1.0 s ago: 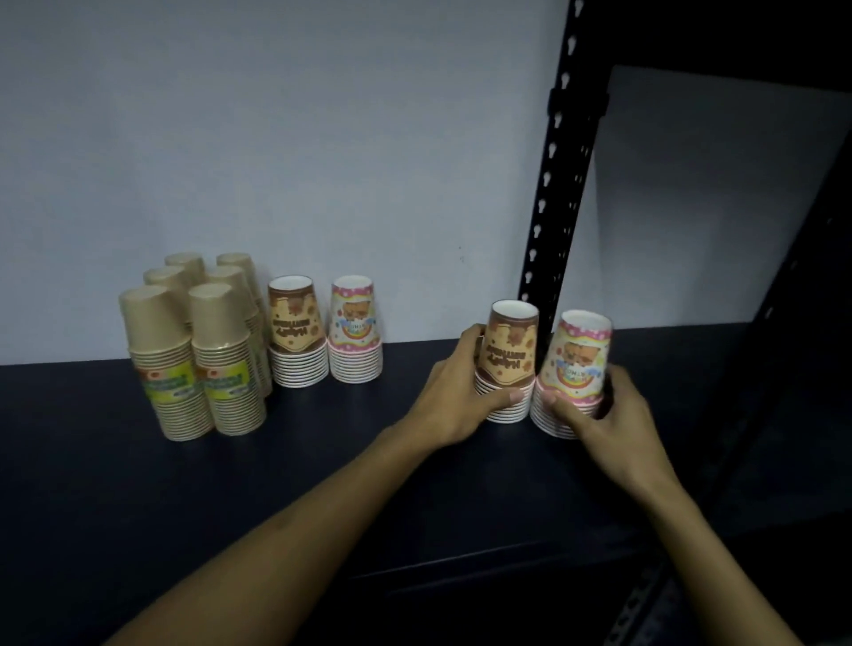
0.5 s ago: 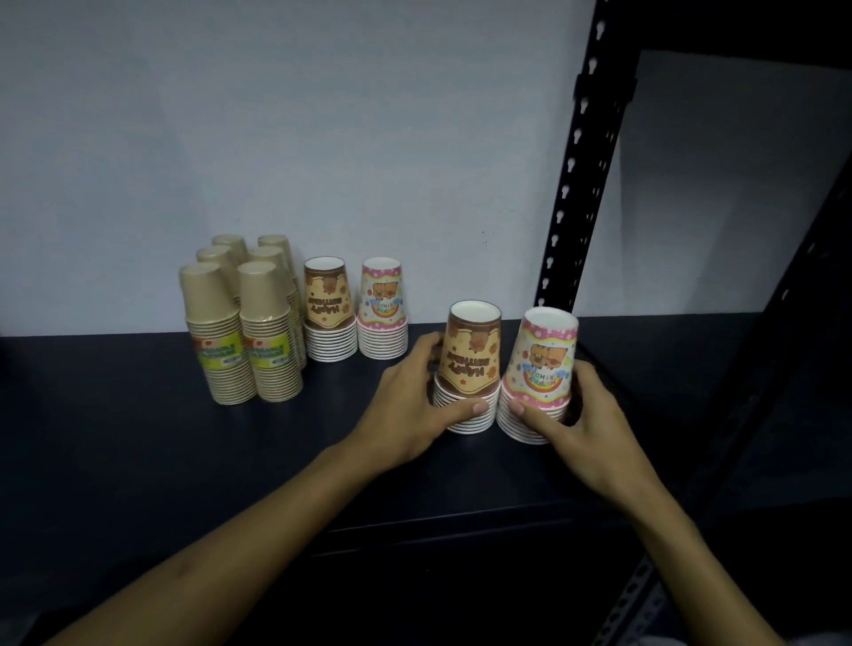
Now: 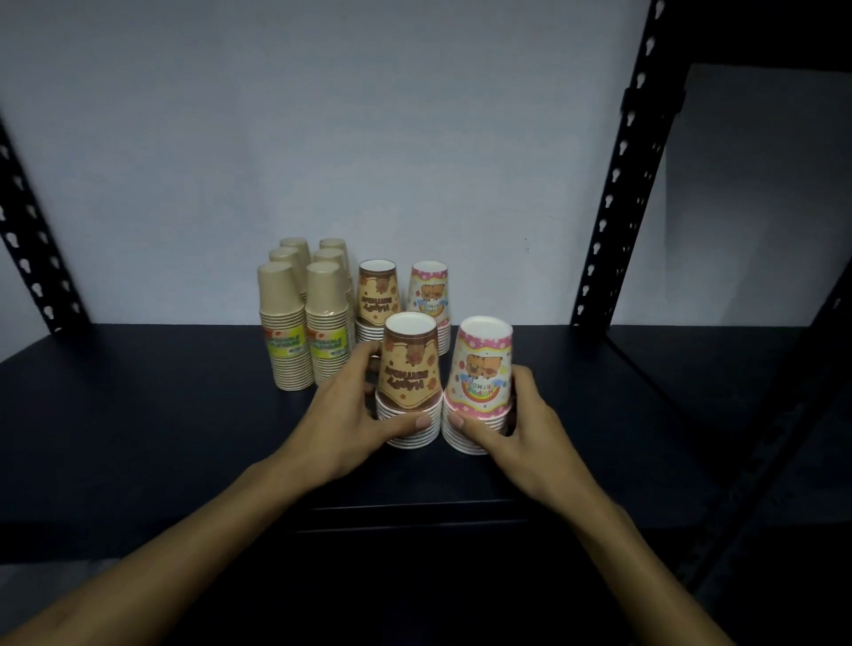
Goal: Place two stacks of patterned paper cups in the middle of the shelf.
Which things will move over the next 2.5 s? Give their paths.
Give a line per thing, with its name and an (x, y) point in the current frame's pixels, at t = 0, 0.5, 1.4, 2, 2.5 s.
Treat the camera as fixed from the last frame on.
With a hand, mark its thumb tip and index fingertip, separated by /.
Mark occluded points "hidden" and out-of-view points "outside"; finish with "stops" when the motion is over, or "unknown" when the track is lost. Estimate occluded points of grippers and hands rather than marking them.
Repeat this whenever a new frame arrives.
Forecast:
stack of brown birthday paper cups: (410, 380) (401, 382) (387, 333) (379, 333) (378, 333)
stack of pink rainbow paper cups: (479, 384) (472, 385) (443, 333) (433, 331) (433, 331)
left hand: (431, 421)/(399, 345) (433, 353)/(425, 269) (392, 308)/(409, 274) (396, 308)/(402, 272) (395, 307)/(401, 272)
right hand: (453, 418)/(483, 371) (467, 363)/(485, 292) (440, 312)/(447, 278) (431, 309)/(438, 274) (429, 311)/(438, 276)

